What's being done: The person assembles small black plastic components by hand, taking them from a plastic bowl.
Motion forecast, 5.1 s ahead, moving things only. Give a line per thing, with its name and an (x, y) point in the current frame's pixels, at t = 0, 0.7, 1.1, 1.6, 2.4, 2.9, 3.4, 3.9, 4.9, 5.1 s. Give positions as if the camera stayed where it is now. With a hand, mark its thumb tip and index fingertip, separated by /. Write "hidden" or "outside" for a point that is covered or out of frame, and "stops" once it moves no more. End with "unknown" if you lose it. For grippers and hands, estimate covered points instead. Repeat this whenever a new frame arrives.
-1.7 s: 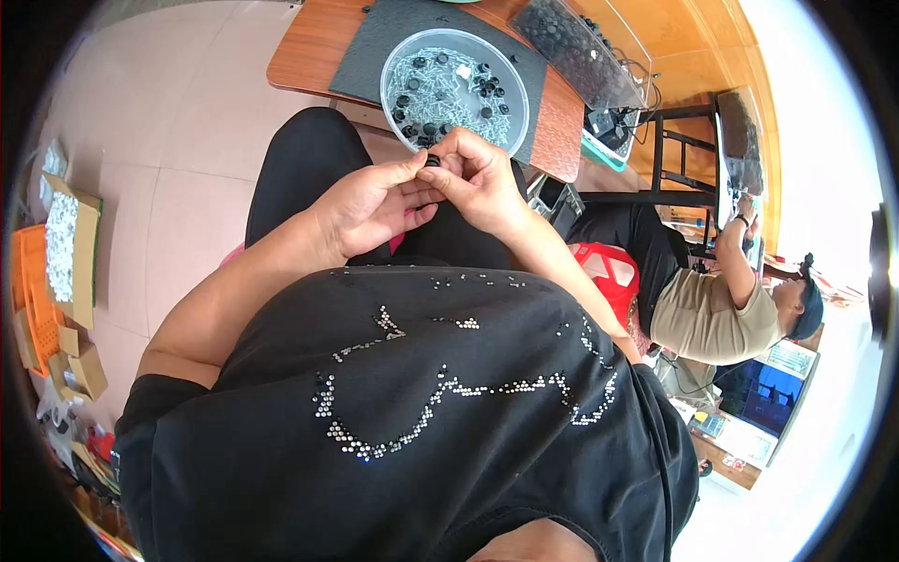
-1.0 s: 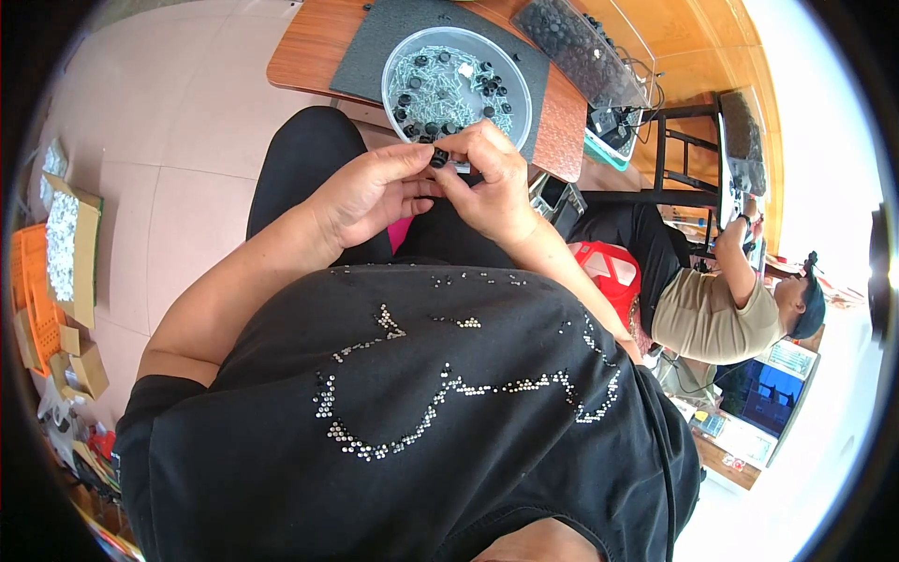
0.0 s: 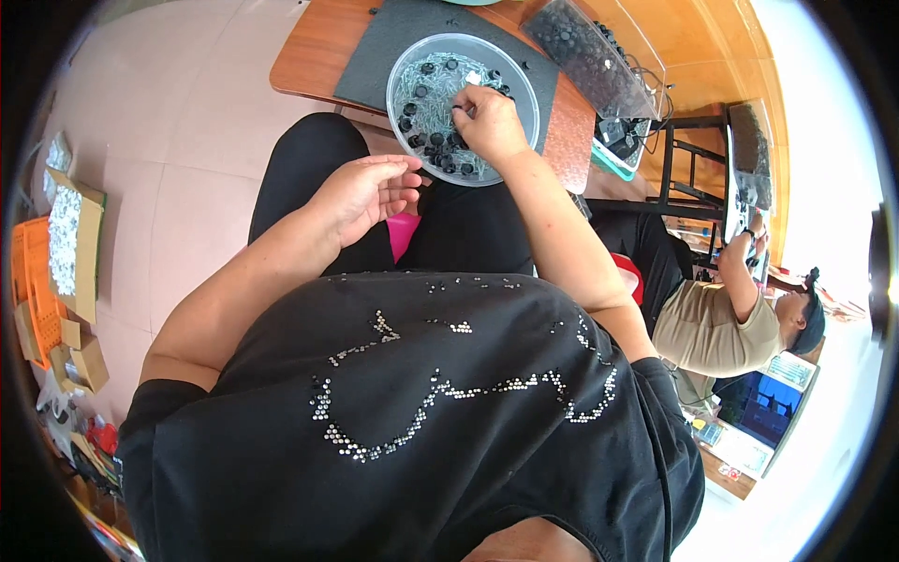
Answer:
small black plastic wheel: (458, 110) hidden hidden (411, 154) (420, 162) (422, 170) (420, 161) stops
left hand: (406, 160)/(420, 163) (411, 154)/(418, 152) (407, 155)/(412, 152) (403, 145)/(418, 144) (413, 154)/(427, 150) (416, 164)/(429, 162) (411, 168)/(428, 161) (408, 151)/(419, 147) (410, 145)/(427, 138) (412, 148)/(431, 141)
right hand: (463, 108)/(462, 101) (497, 109)/(493, 102) (492, 114)/(490, 108) (441, 167)/(441, 168) (440, 169)/(442, 176) (436, 165)/(434, 164) (444, 142)/(443, 124) (432, 149)/(435, 131) (448, 167)/(453, 153) (446, 171)/(448, 160)

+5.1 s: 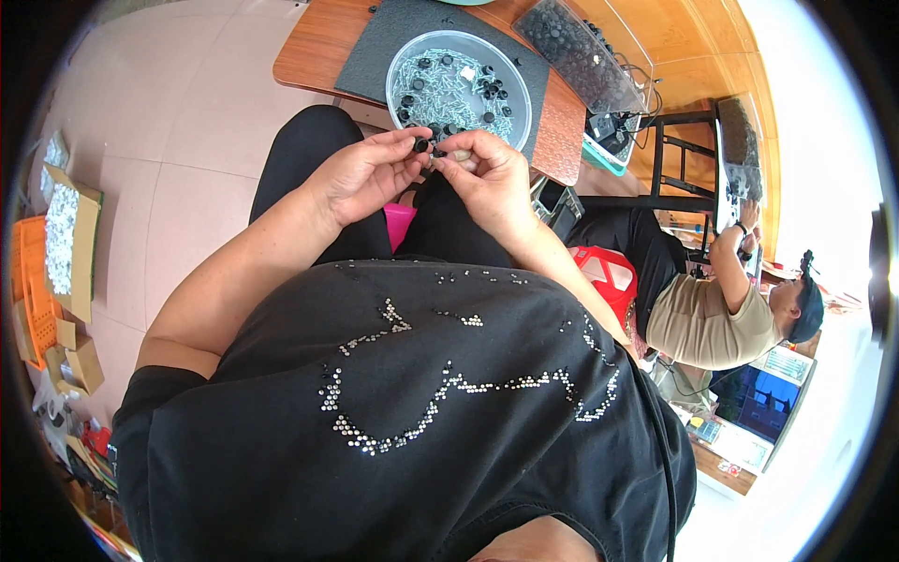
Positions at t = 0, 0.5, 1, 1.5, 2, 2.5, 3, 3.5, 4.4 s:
small black plastic wheel: (420, 145) (422, 148) (426, 147) (428, 151) (432, 153) (435, 160) (440, 165) (439, 165) (460, 148)
left hand: (412, 135)/(430, 130) (413, 135)/(434, 132) (415, 137)/(433, 132) (419, 137)/(441, 136) (420, 140)/(446, 141) (427, 148)/(450, 147) (431, 154)/(451, 151) (433, 153)/(456, 157) (416, 139)/(439, 144)
right hand: (445, 157)/(447, 147) (440, 157)/(443, 147) (441, 158)/(446, 147) (437, 160)/(442, 139) (431, 166)/(434, 139) (430, 171)/(435, 151) (438, 177)/(438, 162) (435, 173)/(442, 159) (455, 159)/(470, 138)

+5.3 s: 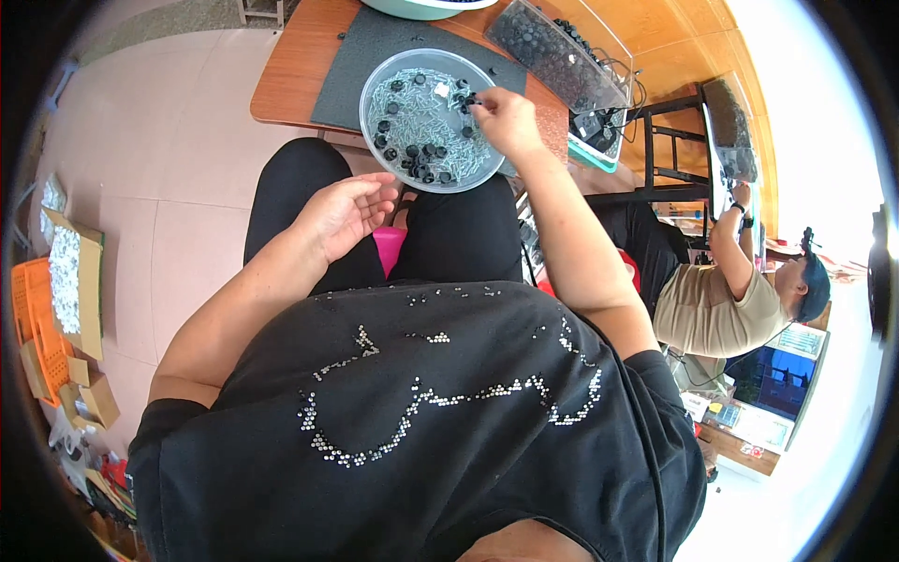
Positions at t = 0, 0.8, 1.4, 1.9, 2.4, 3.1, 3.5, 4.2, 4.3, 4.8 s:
small black plastic wheel: (472, 101) (399, 177) (399, 176) (394, 191) (397, 194) hidden hidden (391, 179) (391, 181) (403, 179)
small metal axle pin: hidden hidden hidden hidden hidden hidden hidden (403, 175) (403, 176) (421, 175)
left hand: (378, 181)/(393, 177) (391, 176)/(407, 174) (388, 172)/(403, 169) (389, 177)/(398, 176) (397, 182)/(406, 181) (397, 187)/(403, 187) (392, 181)/(404, 181) (387, 164)/(398, 167) (387, 163)/(396, 168) (397, 172)/(406, 165)
right hand: (477, 106)/(484, 99) (408, 177)/(413, 171) (414, 179)/(408, 164) (409, 193)/(405, 180) (473, 135)/(473, 126) (441, 160)/(439, 147) (450, 154)/(452, 141) (424, 171)/(412, 168) (425, 170)/(413, 165) (431, 160)/(433, 169)

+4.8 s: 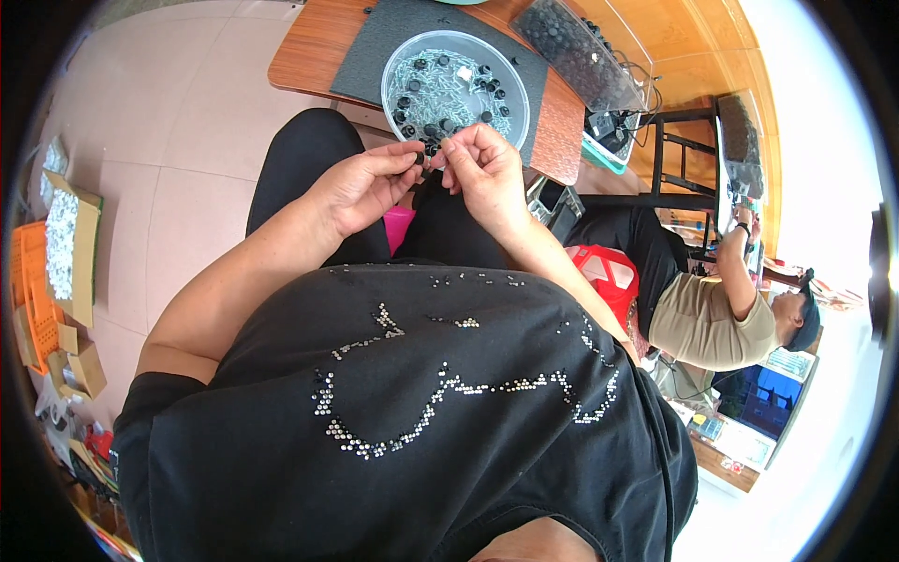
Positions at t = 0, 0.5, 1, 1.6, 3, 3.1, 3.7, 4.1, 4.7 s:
small black plastic wheel: (419, 157) (417, 159) (416, 160) (420, 167) (399, 177) (401, 176) (415, 157) (422, 157) (423, 159)
right hand: (449, 140)/(451, 150) (438, 164)/(437, 156) (441, 158)/(440, 157) (433, 163)/(435, 163) (443, 159)/(449, 150) (444, 159)/(450, 149) (439, 161)/(444, 155) (432, 163)/(441, 152) (446, 165)/(449, 147)

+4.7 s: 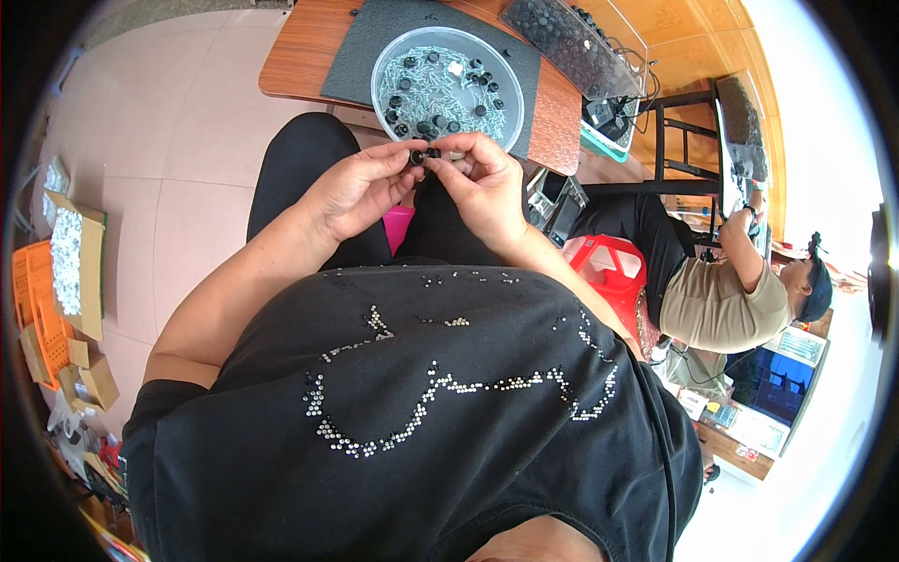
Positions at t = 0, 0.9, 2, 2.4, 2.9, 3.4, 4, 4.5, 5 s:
small black plastic wheel: (417, 156) (420, 157) (422, 168) (424, 174) (426, 176) hidden hidden hidden hidden
small black plastic wheel: hidden hidden hidden hidden hidden hidden (446, 120) (402, 167) (403, 169)
left hand: (406, 148)/(428, 141) (409, 149)/(427, 140) (414, 157)/(430, 143) (417, 161)/(432, 151) (422, 165)/(434, 156) (400, 148)/(415, 147) (392, 158)/(403, 150) (400, 156)/(413, 153) (403, 154)/(414, 155)
right hand: (441, 161)/(443, 143) (432, 166)/(438, 152) (426, 175)/(423, 153) (428, 180)/(423, 167) (428, 183)/(427, 174) (527, 84)/(521, 84) (447, 122)/(449, 104) (438, 147)/(437, 139) (445, 138)/(449, 129)

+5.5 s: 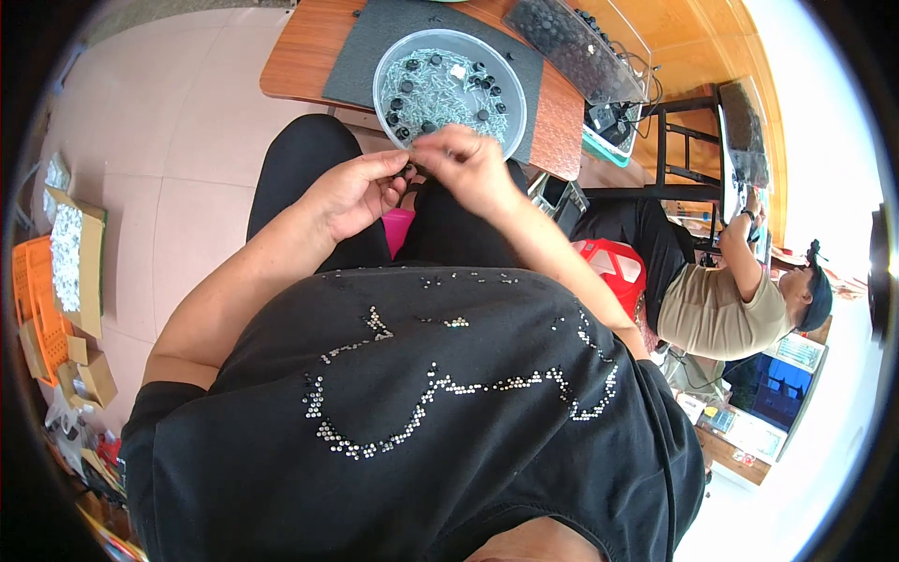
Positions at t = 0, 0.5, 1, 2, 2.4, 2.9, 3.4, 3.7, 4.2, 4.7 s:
small black plastic wheel: (407, 170) (401, 160) (410, 169) (428, 186) (434, 199) (437, 195) hidden hidden hidden hidden
left hand: (403, 152)/(414, 156) (398, 144)/(404, 149) (408, 150)/(412, 147) (417, 178)/(432, 175) (426, 185)/(436, 185) (432, 182)/(440, 182) (417, 171)/(428, 174) (410, 169)/(421, 173) stops
right hand: (432, 146)/(428, 140) (468, 91)/(464, 90) (486, 94)/(479, 90) (446, 182)/(440, 177) (447, 193)/(440, 184) (444, 197)/(439, 183) (468, 147)/(464, 134) (470, 138)/(468, 120) (470, 136)/(473, 124) (462, 130)/(465, 115)

